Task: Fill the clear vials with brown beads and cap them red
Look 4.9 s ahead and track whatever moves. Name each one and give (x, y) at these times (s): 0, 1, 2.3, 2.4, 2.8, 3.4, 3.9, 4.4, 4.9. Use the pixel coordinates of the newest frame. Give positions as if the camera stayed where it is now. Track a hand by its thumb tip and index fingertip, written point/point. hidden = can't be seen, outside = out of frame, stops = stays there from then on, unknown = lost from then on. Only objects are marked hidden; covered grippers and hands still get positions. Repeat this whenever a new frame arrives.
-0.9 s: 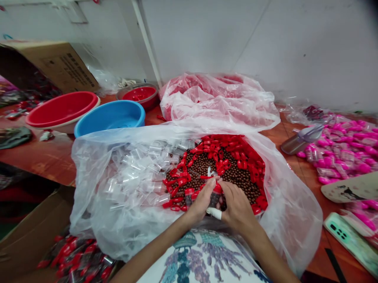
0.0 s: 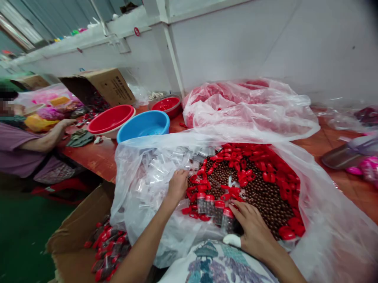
clear plastic vial: hidden (219, 178) (224, 172) (224, 172) (225, 172) (242, 189) (246, 202) (248, 201) (248, 204)
red cap with loop: hidden hidden hidden hidden (246, 202) (260, 195) (255, 194) (257, 195) (252, 194)
left hand: (187, 178)/(192, 173) (220, 175)/(221, 174) (224, 167)/(225, 166) (224, 168)/(225, 166) (226, 167)/(226, 165) (241, 185)/(243, 182) (246, 199)/(248, 191) stops
right hand: (231, 236)/(228, 206) (252, 220)/(233, 203) (250, 217)/(236, 202) (250, 217)/(236, 202) (253, 217)/(243, 197) (268, 197)/(273, 190) (259, 202)/(259, 191) (266, 204)/(259, 193) (247, 217)/(251, 191)

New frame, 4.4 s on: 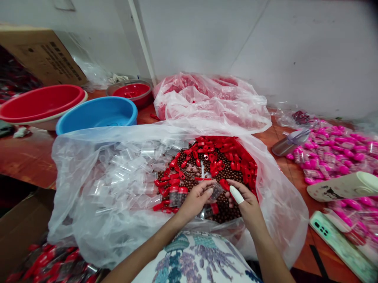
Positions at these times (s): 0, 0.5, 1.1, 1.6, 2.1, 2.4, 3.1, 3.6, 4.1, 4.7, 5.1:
clear plastic vial: (217, 190) (217, 193) (212, 200) (207, 193) (209, 198) (213, 201) (211, 197) (214, 203) (213, 204) (215, 207) (211, 206)
red cap with loop: (224, 184) (220, 184) (214, 192) (208, 183) (214, 190) (217, 194) (214, 189) (216, 194) (215, 196) (219, 204) (215, 202)
left hand: (215, 191)/(217, 183) (214, 190)/(217, 183) (214, 184)/(222, 184) (203, 177)/(217, 179) (210, 182)/(221, 184) (214, 185)/(223, 198) (207, 181)/(216, 178) (212, 184)/(221, 186) unknown
right hand: (231, 191)/(227, 181) (216, 204)/(220, 181) (214, 207)/(213, 187) (235, 192)/(225, 189) (235, 185)/(233, 179) (220, 192)/(215, 190) (220, 202)/(229, 179) (210, 212)/(216, 184) (215, 209)/(213, 188) (213, 212)/(211, 200) (212, 212)/(208, 207)

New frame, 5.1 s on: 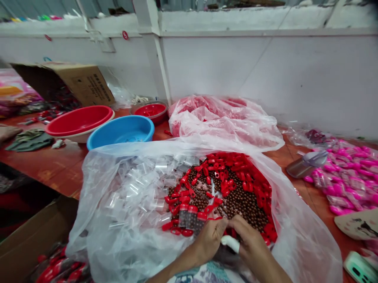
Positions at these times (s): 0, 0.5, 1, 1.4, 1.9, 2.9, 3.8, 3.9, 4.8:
clear plastic vial: (225, 230) (219, 228) (213, 226) (193, 213) (190, 218) (203, 229) (207, 219) (209, 223) (211, 221)
red cap with loop: (229, 225) (223, 220) (216, 215) (213, 194) (170, 124) hidden hidden hidden hidden
red cap with loop: hidden hidden hidden hidden hidden (205, 173) (211, 207) (211, 211) (215, 209)
left hand: (226, 220)/(227, 239) (222, 221)/(220, 239) (210, 208)/(221, 227) (190, 195)/(206, 203) (193, 203)/(198, 210) (207, 214)/(216, 220) (199, 198)/(213, 197) (201, 198)/(215, 198) (213, 202)/(222, 197)
right hand: (226, 237)/(222, 231) (221, 233)/(216, 228) (218, 219)/(214, 209) (213, 191)/(211, 189) (171, 121)/(170, 116) (203, 177)/(204, 169) (218, 223)/(211, 204) (218, 226)/(210, 210) (230, 220)/(230, 211)

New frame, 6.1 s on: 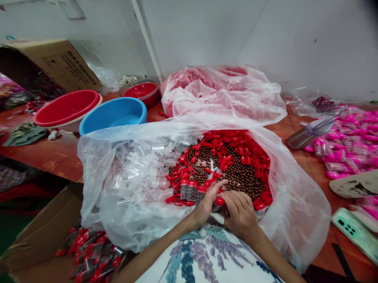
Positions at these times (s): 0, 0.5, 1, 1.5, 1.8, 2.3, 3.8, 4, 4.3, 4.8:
clear plastic vial: (217, 208) (201, 198) hidden hidden hidden hidden hidden hidden hidden hidden
red cap with loop: (220, 201) (202, 188) hidden hidden hidden hidden hidden hidden hidden hidden
bunch of red-capped filled vials: (191, 192) (191, 192) (201, 197) (210, 198) (213, 194) (209, 195) (35, 246) (49, 248) hidden hidden
left hand: (214, 186)/(226, 182) (200, 184)/(207, 185) (198, 194)/(191, 186) (213, 208)/(205, 185) (216, 208)/(207, 178) (208, 199)/(201, 179) (64, 223)/(72, 219) unknown
right hand: (225, 207)/(219, 195) (236, 201)/(230, 192) (224, 207)/(204, 198) (227, 211)/(214, 197) (221, 198)/(219, 187) (219, 195)/(221, 184) (107, 246)/(105, 226) (142, 229)/(141, 214) (197, 208)/(196, 203) (209, 204)/(199, 205)

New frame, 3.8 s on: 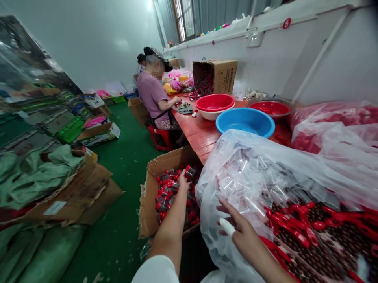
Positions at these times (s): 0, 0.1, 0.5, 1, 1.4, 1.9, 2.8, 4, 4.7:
bunch of red-capped filled vials: (188, 175) (193, 183) hidden hidden hidden hidden hidden hidden hidden
clear plastic vial: hidden hidden hidden hidden (285, 225) (295, 232) (315, 245) outside outside
right hand: (223, 222)/(220, 201) (257, 244)/(250, 222) outside outside (298, 268)/(282, 244) outside outside outside outside

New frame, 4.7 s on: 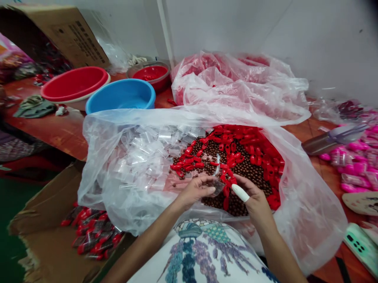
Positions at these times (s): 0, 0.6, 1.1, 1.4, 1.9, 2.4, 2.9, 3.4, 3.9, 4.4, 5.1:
clear plastic vial: (217, 186) (218, 189) (212, 201) (212, 198) (211, 205) (199, 203) (215, 197) (233, 201) (235, 201) (241, 200) (244, 197)
red cap with loop: (231, 182) (223, 181) (214, 190) (213, 187) (213, 196) (199, 193) (217, 187) (236, 192) (239, 191) (245, 191) (249, 188)
clear plastic vial: hidden hidden hidden hidden hidden hidden (178, 184) (190, 175) (189, 189) (206, 198) (220, 200)
left hand: (217, 191)/(218, 182) (220, 194)/(221, 185) (207, 174)/(225, 188) (212, 182)/(223, 188) (214, 189)/(221, 198) (159, 178)/(162, 176) (179, 185)/(182, 176) (194, 180)/(194, 171) (192, 187)/(187, 181) (206, 197)/(203, 191) (219, 198)/(214, 192)
right hand: (233, 187)/(232, 175) (224, 195)/(222, 179) (213, 206)/(212, 187) (215, 206)/(220, 180) (215, 210)/(213, 190) (202, 213)/(200, 191) (215, 208)/(217, 183) (230, 209)/(237, 186) (232, 209)/(240, 185) (236, 209)/(247, 186) (239, 204)/(252, 182)

